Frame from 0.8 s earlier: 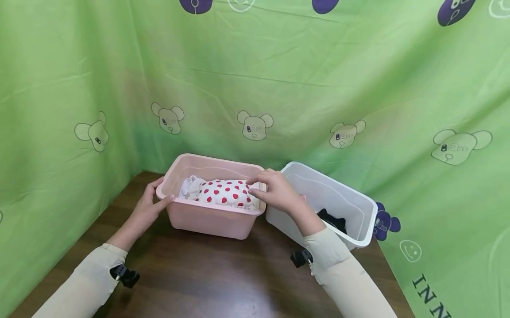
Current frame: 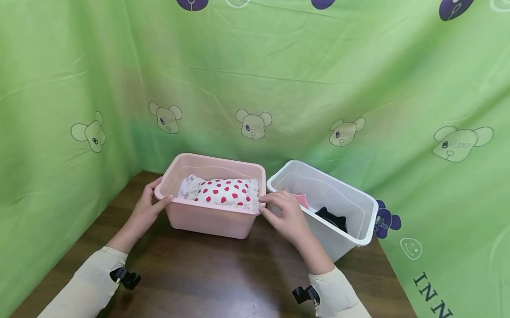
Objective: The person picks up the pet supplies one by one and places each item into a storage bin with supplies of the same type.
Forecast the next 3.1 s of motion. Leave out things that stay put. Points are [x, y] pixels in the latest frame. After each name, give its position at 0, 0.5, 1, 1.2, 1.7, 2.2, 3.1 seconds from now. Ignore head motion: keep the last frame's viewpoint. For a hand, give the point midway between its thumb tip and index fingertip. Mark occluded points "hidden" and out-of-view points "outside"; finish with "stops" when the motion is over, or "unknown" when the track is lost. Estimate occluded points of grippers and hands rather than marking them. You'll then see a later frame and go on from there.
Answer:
right hand: [273, 205] [280, 214] [293, 227] [303, 232] [322, 242] [338, 248] [373, 255]

